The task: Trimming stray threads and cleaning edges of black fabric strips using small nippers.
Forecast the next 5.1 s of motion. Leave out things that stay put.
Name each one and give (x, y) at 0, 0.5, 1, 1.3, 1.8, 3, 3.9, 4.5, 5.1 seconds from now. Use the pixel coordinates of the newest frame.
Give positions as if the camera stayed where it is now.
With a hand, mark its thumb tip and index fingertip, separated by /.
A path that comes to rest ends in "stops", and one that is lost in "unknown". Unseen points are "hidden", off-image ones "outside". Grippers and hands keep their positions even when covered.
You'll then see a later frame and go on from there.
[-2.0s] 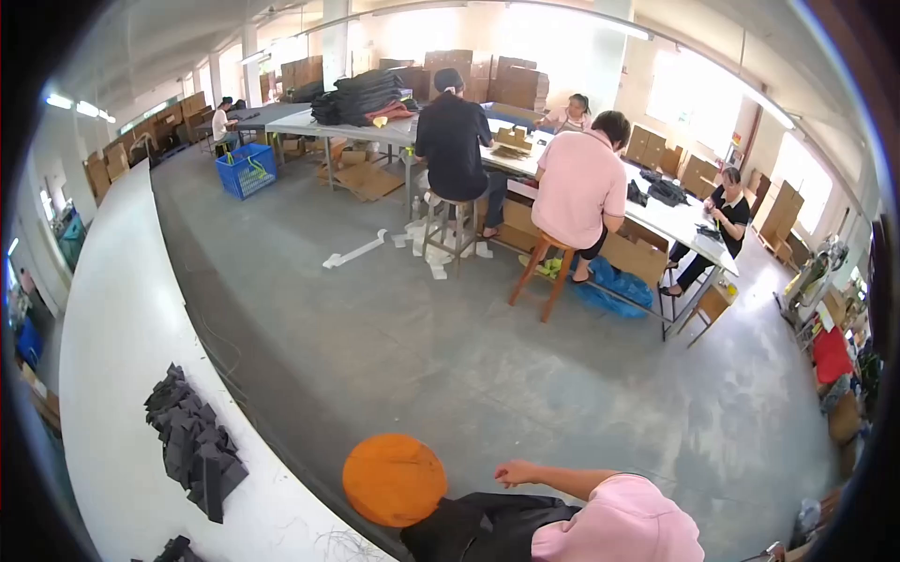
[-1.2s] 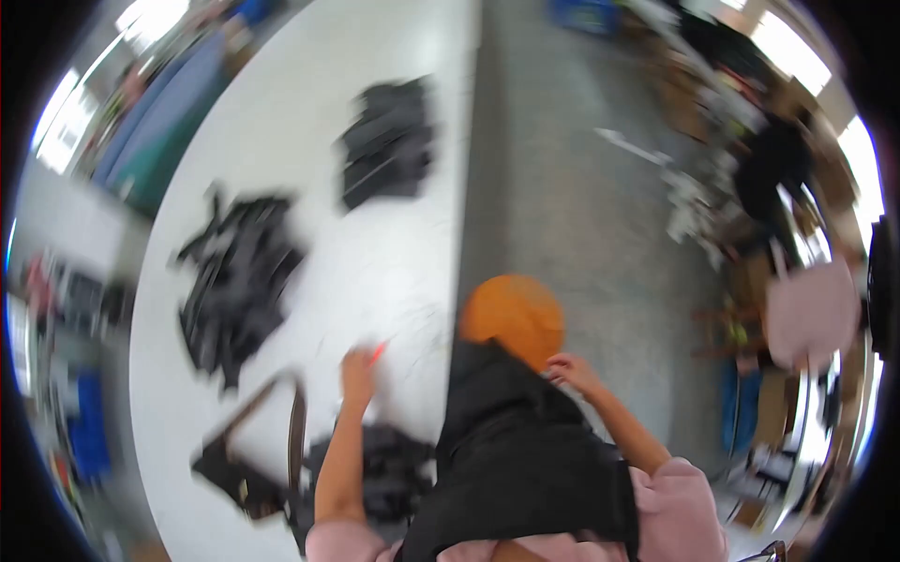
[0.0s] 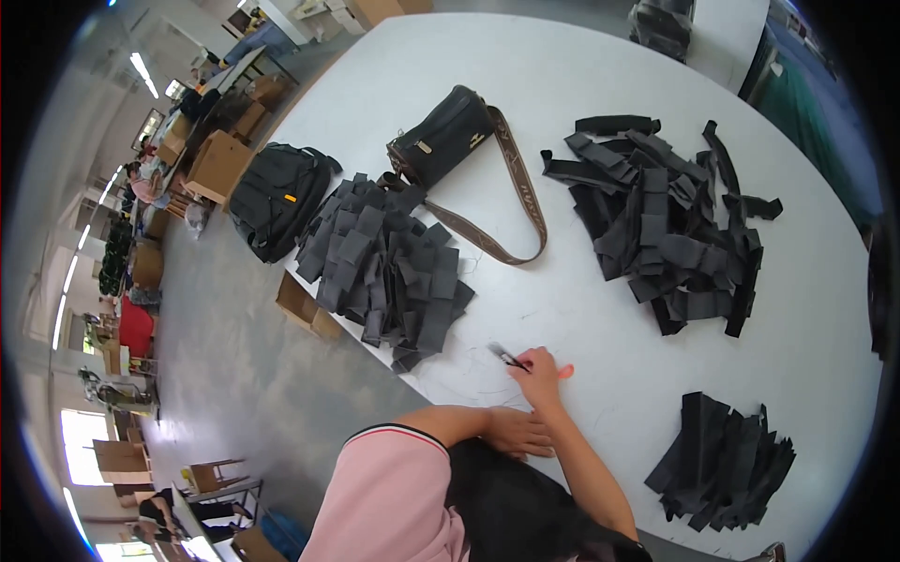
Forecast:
thread nippers with orange cord: (512, 360) (637, 432) (496, 436) (684, 460) (572, 446) (564, 449) (557, 450) (549, 459) (560, 460)
black fabric strip: (692, 443) (692, 443) (692, 443) (694, 437) (580, 411) (533, 433) (533, 438) (520, 445) (528, 445)
left hand: (520, 461)/(550, 454) (530, 444)/(558, 437) (432, 413)/(433, 392) (521, 413)/(553, 408) (579, 428)/(593, 402) (545, 400)/(538, 426) (548, 404)/(537, 429) (554, 415)/(534, 440) (554, 415)/(535, 440)
right hand: (511, 369)/(518, 360) (623, 420)/(615, 418) (498, 424)/(491, 409) (681, 460)/(701, 454) (556, 441)/(568, 428) (557, 451)/(573, 438) (554, 456)/(562, 444) (550, 467)/(549, 456) (560, 463)/(565, 453)

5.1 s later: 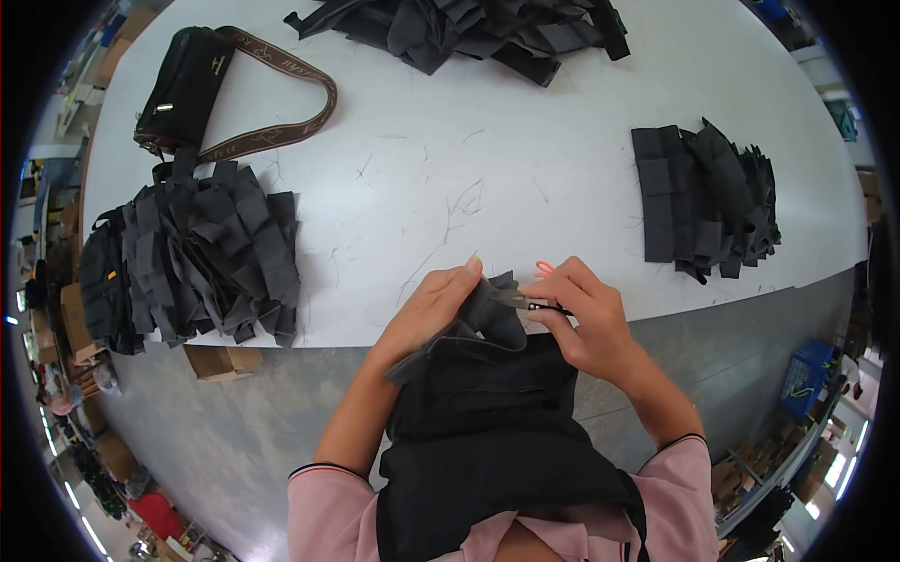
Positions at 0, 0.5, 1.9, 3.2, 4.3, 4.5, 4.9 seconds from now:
thread nippers with orange cord: (533, 305) (544, 305) (519, 305) (495, 338) (524, 297) (523, 297) (500, 310)
black fabric strip: (478, 318) (481, 309) (463, 254) (440, 252) (452, 267) (453, 267) (444, 276)
left hand: (477, 256)/(483, 304) (474, 256)/(484, 296) (473, 296)/(458, 261) (419, 249)/(464, 230) (424, 268)/(466, 252) (426, 268)/(464, 249) (442, 284)/(470, 252)
right hand: (536, 309)/(532, 291) (532, 320)/(533, 294) (515, 316)/(516, 292) (495, 338)/(498, 323) (519, 303)/(523, 285) (521, 298)/(526, 284) (492, 315)/(500, 297)

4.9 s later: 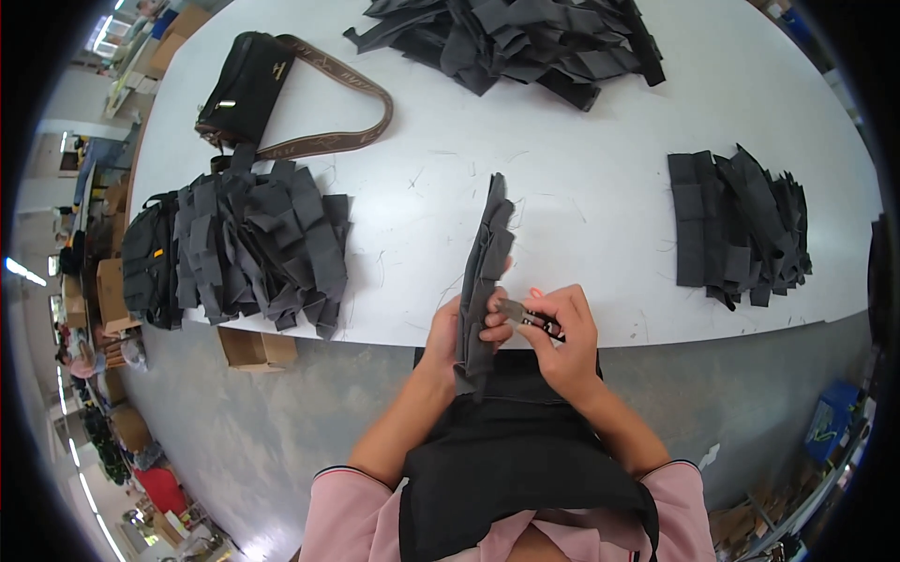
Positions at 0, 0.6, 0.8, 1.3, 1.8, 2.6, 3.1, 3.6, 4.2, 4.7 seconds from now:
thread nippers with orange cord: (532, 319) (504, 331) (523, 334) (553, 312) (552, 306) (556, 307) (535, 308) (549, 268) (560, 277) (579, 294)
black fabric strip: (482, 284) (498, 288) (499, 293) (485, 312) (486, 321) (493, 326) (502, 332) (508, 340) stops
left hand: (480, 291)/(508, 264) (491, 297)/(525, 278) (488, 296)/(519, 282) (477, 284)/(494, 272) (493, 302)/(498, 285) (507, 320)/(510, 290) (519, 335)/(522, 304) (510, 308)/(530, 294) (500, 287)/(531, 270) (502, 293)/(532, 276)
right hand: (524, 323)/(532, 307) (506, 334)/(506, 320) (510, 340)/(523, 312) (546, 321)/(552, 294) (543, 311)/(545, 289) (547, 313)/(547, 292) (535, 311)/(536, 293) (540, 288)/(543, 271) (556, 288)/(558, 266) (572, 301)/(573, 281)

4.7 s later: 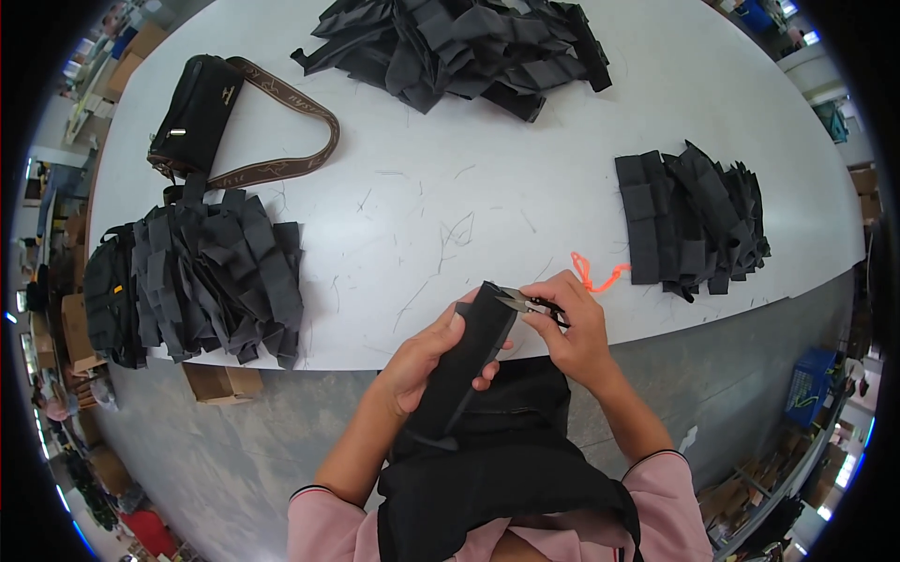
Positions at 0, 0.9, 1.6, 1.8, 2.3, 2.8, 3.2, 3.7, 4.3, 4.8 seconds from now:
thread nippers with orange cord: (534, 305) (526, 305) (500, 301) (501, 277) (508, 315) (506, 315) (493, 319) (499, 323) (515, 328) (498, 347)
black fabric strip: (463, 360) (470, 323) (460, 368) (457, 361) (446, 330) (456, 335) (461, 342) (463, 344) (460, 340) (467, 330)
left hand: (457, 311)/(486, 291) (484, 339)/(487, 302) (454, 339)/(440, 292) (456, 326)/(450, 286) (435, 303)/(459, 300) (441, 310)/(474, 309) (449, 314)/(479, 313) (452, 320)/(480, 319) (452, 317)/(478, 319) (457, 309)/(471, 314)
right hand: (528, 312)/(527, 292) (534, 313)/(526, 300) (489, 305)/(490, 299) (482, 293)/(487, 291) (508, 317)/(510, 298) (504, 321)/(508, 304) (496, 322)/(490, 302) (495, 328)/(495, 309) (502, 327)/(502, 311) (486, 335)/(490, 324)

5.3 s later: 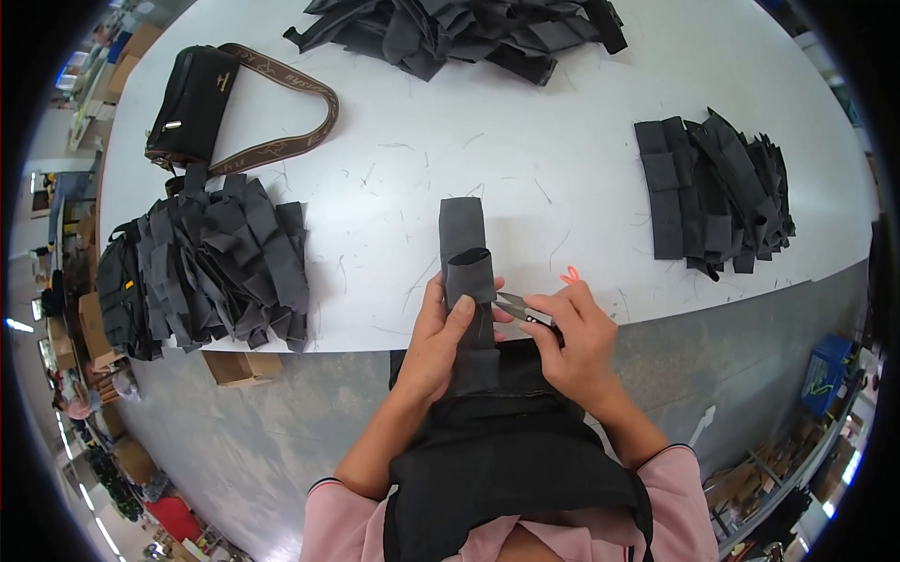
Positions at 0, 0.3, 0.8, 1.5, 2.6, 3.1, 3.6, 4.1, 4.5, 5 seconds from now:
thread nippers with orange cord: (527, 312) (512, 313) (517, 321) (515, 317) (525, 334) (539, 309) (542, 304) (514, 305) (524, 281) (501, 338)
black fabric strip: (468, 295) (473, 295) (470, 297) (475, 298) (489, 332) (472, 321) (480, 322) (491, 325) (480, 306) (433, 245)
left hand: (472, 292)/(471, 268) (472, 294)/(473, 270) (472, 296)/(472, 272) (476, 300)/(475, 275) (491, 347)/(489, 302) (476, 332)/(478, 292) (484, 335)/(486, 292) (492, 339)/(492, 299) (478, 309)/(479, 276) (420, 226)/(430, 211)
right hand: (526, 319)/(535, 301) (514, 324)/(522, 308) (522, 330)/(528, 312) (520, 328)/(527, 312) (516, 348)/(514, 331) (536, 316)/(542, 296) (536, 312)/(543, 293) (527, 315)/(517, 292) (521, 286)/(521, 268) (501, 346)/(504, 326)

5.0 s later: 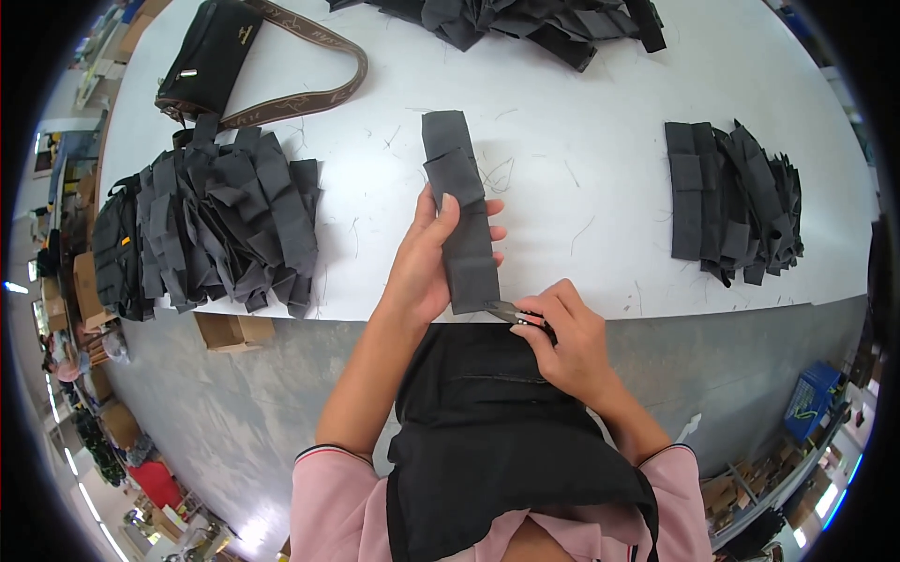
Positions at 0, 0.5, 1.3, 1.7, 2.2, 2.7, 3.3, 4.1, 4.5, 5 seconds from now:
thread nippers with orange cord: (522, 318) (521, 318) (524, 326) (508, 326) (502, 326) (498, 336) (486, 320) (533, 327) (492, 323) (533, 311)
black fabric strip: (461, 214) (465, 210) (456, 217) (464, 219) (472, 221) (468, 220) (450, 196) (447, 216) (462, 208) (469, 227)
left hand: (451, 191)/(460, 179) (455, 189)/(464, 177) (439, 194)/(454, 185) (451, 195)/(464, 186) (457, 198)/(476, 192) (452, 196)/(465, 185) (433, 181)/(449, 164) (435, 190)/(438, 173) (453, 194)/(453, 175) (466, 198)/(455, 179)
right hand: (521, 325)/(527, 305) (526, 328)/(530, 308) (518, 330)/(523, 312) (508, 333)/(512, 313) (507, 333)/(509, 318) (494, 333)/(491, 310) (489, 323)/(479, 309) (505, 350)/(510, 309) (503, 329)/(488, 309) (540, 322)/(533, 302)

